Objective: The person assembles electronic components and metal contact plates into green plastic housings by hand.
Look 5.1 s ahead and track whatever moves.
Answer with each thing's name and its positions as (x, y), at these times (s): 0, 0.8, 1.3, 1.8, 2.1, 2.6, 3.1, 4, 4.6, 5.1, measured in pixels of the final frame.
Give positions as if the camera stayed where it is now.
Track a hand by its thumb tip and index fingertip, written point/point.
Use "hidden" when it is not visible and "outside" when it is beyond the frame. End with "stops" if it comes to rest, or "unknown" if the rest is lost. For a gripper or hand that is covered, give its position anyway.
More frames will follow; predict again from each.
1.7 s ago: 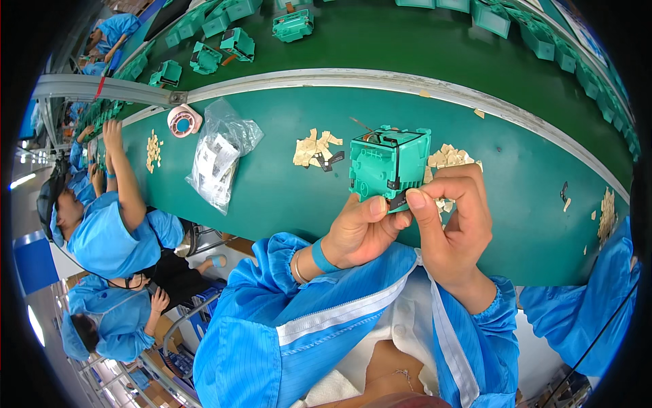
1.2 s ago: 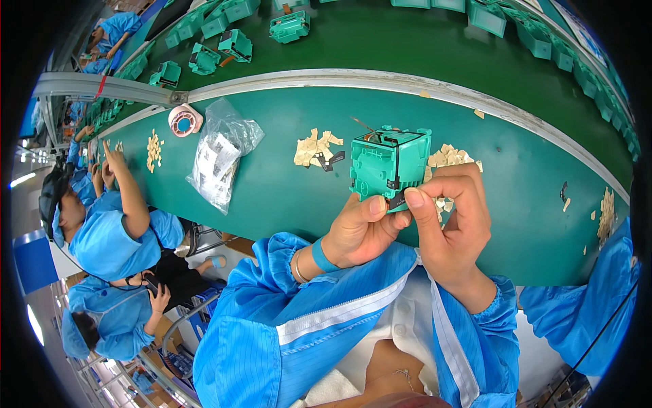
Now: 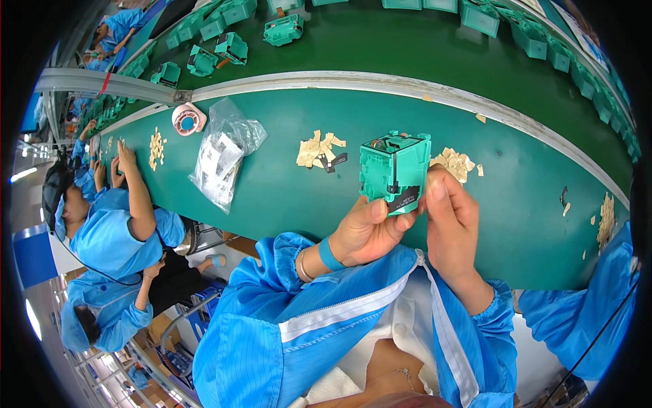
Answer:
green plastic housing: (393, 171) (382, 170) (381, 161) (389, 82) (393, 30) (364, 39) stops
black flexible circuit strip: (403, 199) (401, 193) (402, 186) (397, 94) hidden hidden hidden hidden hidden hidden
black flexible circuit strip: (338, 160) (338, 160) (338, 160) (338, 160) (342, 160) (346, 168) (388, 211) (413, 215) (421, 211) (425, 206)
left hand: (370, 200)/(404, 176) (370, 196)/(405, 175) (375, 187)/(402, 169) (344, 161)/(328, 130) (335, 162)/(332, 153) (340, 168)/(338, 161) (368, 217)/(377, 207) (392, 222)/(400, 206) (401, 217)/(406, 209) (406, 213)/(413, 206)
right hand: (417, 190)/(412, 195) (412, 193)/(414, 190) (403, 187)/(405, 179) (429, 76)/(420, 85) (420, 35)/(426, 44) (417, 176)/(414, 157) (404, 202)/(396, 197) (414, 218)/(420, 201) (432, 219)/(435, 220) (429, 218)/(429, 209)

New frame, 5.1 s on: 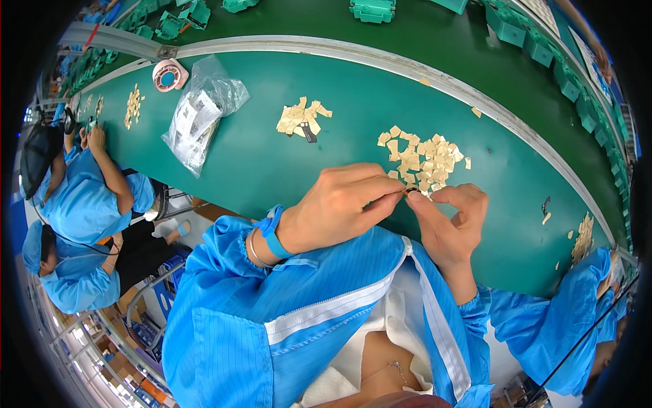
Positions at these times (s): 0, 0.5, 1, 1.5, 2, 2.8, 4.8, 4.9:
green plastic housing: (195, 13) (195, 13) (195, 13) (195, 13) (195, 13) (195, 13) (474, 55) (478, 67)
black flexible circuit strip: (411, 191) (416, 198) (410, 201) (440, 180) (426, 184) (435, 177) (591, 166) (568, 169)
left hand: (391, 195)/(399, 188) (400, 200)/(402, 198) (394, 199)/(396, 200) (396, 166)/(393, 159) (411, 187)/(411, 180) (401, 170)/(401, 155) (468, 85)/(434, 9) (467, 88)/(432, 5)
right hand: (413, 203)/(416, 194) (414, 213)/(417, 201) (414, 212)/(415, 203) (449, 184)/(454, 180) (437, 191)/(440, 182) (434, 181)/(441, 177) (578, 156)/(602, 138) (566, 176)/(575, 171)

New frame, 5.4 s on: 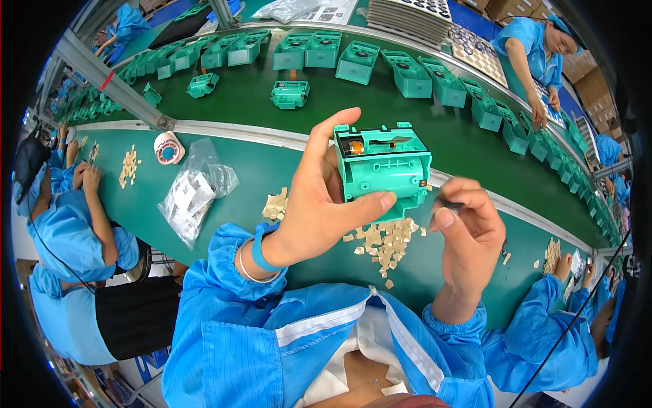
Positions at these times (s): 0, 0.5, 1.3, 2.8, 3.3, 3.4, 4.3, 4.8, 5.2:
green plastic housing: (382, 169) (384, 170) (394, 177) (399, 162) (406, 169) (410, 171) (426, 186) (428, 188) (433, 190)
black flexible circuit strip: (449, 205) (444, 211) (446, 209) (447, 211) (443, 220) (450, 220) (447, 222) (449, 224) (452, 226)
left hand: (391, 199)/(357, 110) (391, 199)/(359, 109) (400, 207)/(369, 117) (431, 224)/(382, 106) (443, 221)/(389, 112) (442, 223)/(399, 119) (446, 231)/(426, 147) (449, 234)/(428, 148) (454, 236)/(432, 149)
right hand: (437, 213)/(451, 199) (434, 218)/(449, 207) (432, 216)/(447, 204) (469, 218)/(461, 206) (454, 241)/(485, 207) (455, 228)/(477, 211) (460, 213)/(470, 214) (460, 217)/(471, 217) (463, 217)/(473, 218)

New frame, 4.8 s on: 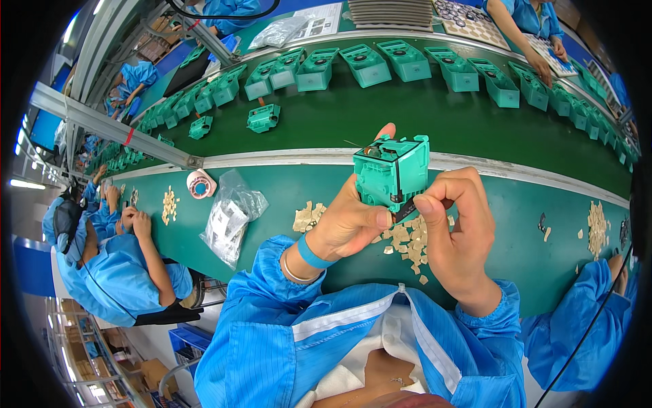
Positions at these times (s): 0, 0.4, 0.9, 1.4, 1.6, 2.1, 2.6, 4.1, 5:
green plastic housing: (391, 174) (396, 175) (397, 175) (410, 180) (416, 179) (424, 181) (430, 180) (449, 180) (464, 184)
black flexible circuit strip: (407, 209) (411, 210) (411, 206) (422, 211) (426, 208) (432, 209) (443, 205) (463, 209) (475, 212)
left hand: (393, 220)/(387, 133) (398, 222)/(391, 133) (396, 223)/(390, 129) (407, 220)/(401, 135) (414, 220)/(412, 136) (417, 217)/(428, 157) (436, 219)/(426, 142) (461, 220)/(436, 137) (475, 224)/(447, 139)
right hand: (417, 198)/(429, 196) (420, 198)/(432, 196) (444, 197)/(442, 187) (434, 205)/(436, 208) (434, 205)/(433, 210) (449, 197)/(441, 208) (443, 207)/(448, 206) (465, 215)/(470, 209) (483, 212)/(481, 210)

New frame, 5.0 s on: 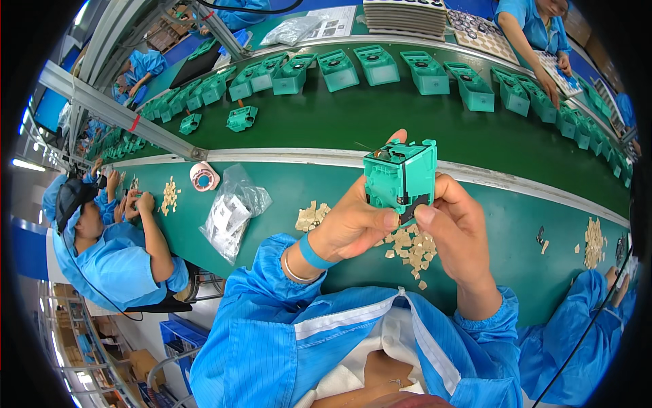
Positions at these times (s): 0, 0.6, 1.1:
green plastic housing: (400, 180) (413, 181) (438, 182)
black flexible circuit strip: (413, 209) (421, 209) (439, 204)
left hand: (399, 218)/(398, 137) (409, 215)/(413, 148) (423, 209)/(415, 151)
right hand: (419, 209)/(418, 207) (437, 198)/(428, 209) (458, 198)/(442, 203)

